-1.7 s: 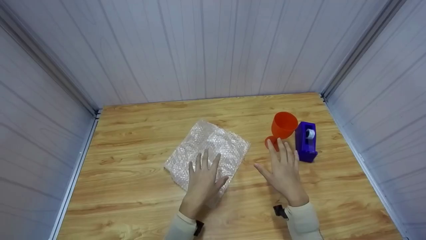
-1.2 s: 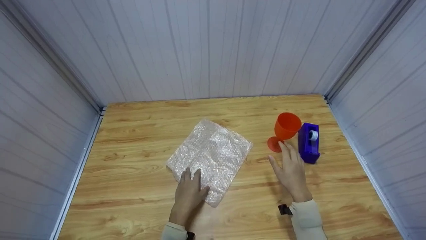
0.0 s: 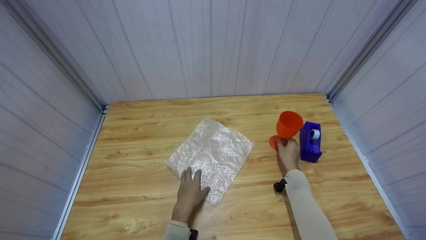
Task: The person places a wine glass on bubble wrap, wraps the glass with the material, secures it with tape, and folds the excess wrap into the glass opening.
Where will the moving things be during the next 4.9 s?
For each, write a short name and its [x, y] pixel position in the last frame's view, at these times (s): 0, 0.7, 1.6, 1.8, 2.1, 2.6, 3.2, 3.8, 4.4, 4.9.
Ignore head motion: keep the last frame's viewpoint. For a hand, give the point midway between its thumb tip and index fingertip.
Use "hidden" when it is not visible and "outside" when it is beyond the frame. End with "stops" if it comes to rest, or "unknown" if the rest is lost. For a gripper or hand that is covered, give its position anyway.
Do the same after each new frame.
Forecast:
orange plastic wine glass: [287, 129] [289, 129] [287, 137] [281, 133] [271, 135] [267, 136] [245, 146] [212, 159] stops
clear bubble wrap sheet: [211, 159] [215, 160] [226, 161] [228, 161] [227, 161] [237, 162] stops
left hand: [202, 178] [200, 177] [202, 171] [203, 171] [203, 172] [210, 171] [202, 169] [197, 166] [203, 162] [203, 155]
right hand: [278, 139] [280, 140] [279, 150] [274, 148] [267, 150] [262, 153] [238, 164] [212, 177] stops

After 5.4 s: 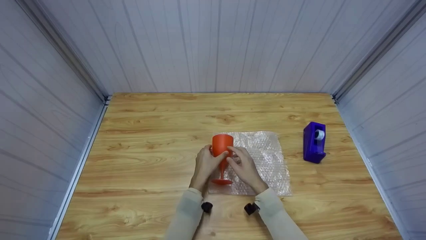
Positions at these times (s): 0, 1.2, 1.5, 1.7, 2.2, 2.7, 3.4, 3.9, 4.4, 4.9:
orange plastic wine glass: [222, 153] [228, 154] [228, 154] [229, 154] [233, 154] [235, 155] [237, 155] [240, 155] stops
left hand: [218, 148] [216, 144] [217, 146] [219, 145] [222, 144] [226, 144] [230, 144] [234, 144] [234, 144] [238, 145]
right hand: [226, 152] [232, 152] [234, 152] [235, 152] [238, 152] [241, 153] [242, 152] stops

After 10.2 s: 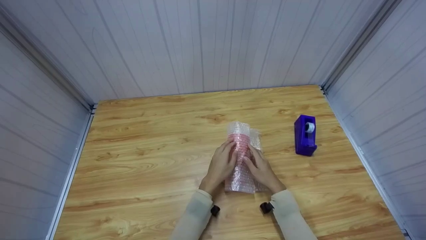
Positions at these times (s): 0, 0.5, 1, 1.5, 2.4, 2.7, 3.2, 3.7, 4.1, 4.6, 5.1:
left hand: [234, 145] [237, 147] [239, 147] [238, 145] [239, 147] [242, 148] [246, 149] [247, 149] [248, 149] [246, 149] [242, 148]
right hand: [244, 149] [246, 149] [247, 149] [247, 150] [248, 149] stops

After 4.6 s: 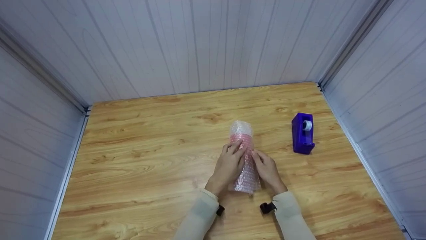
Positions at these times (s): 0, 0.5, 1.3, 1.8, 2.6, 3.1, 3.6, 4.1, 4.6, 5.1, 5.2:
left hand: [243, 149] [239, 148] [233, 150] [232, 154] [237, 142] [242, 141] stops
right hand: [250, 149] [249, 148] [249, 148] [244, 150] [240, 154] [241, 154] [243, 154] [253, 152] [289, 137] [313, 134] [311, 136]

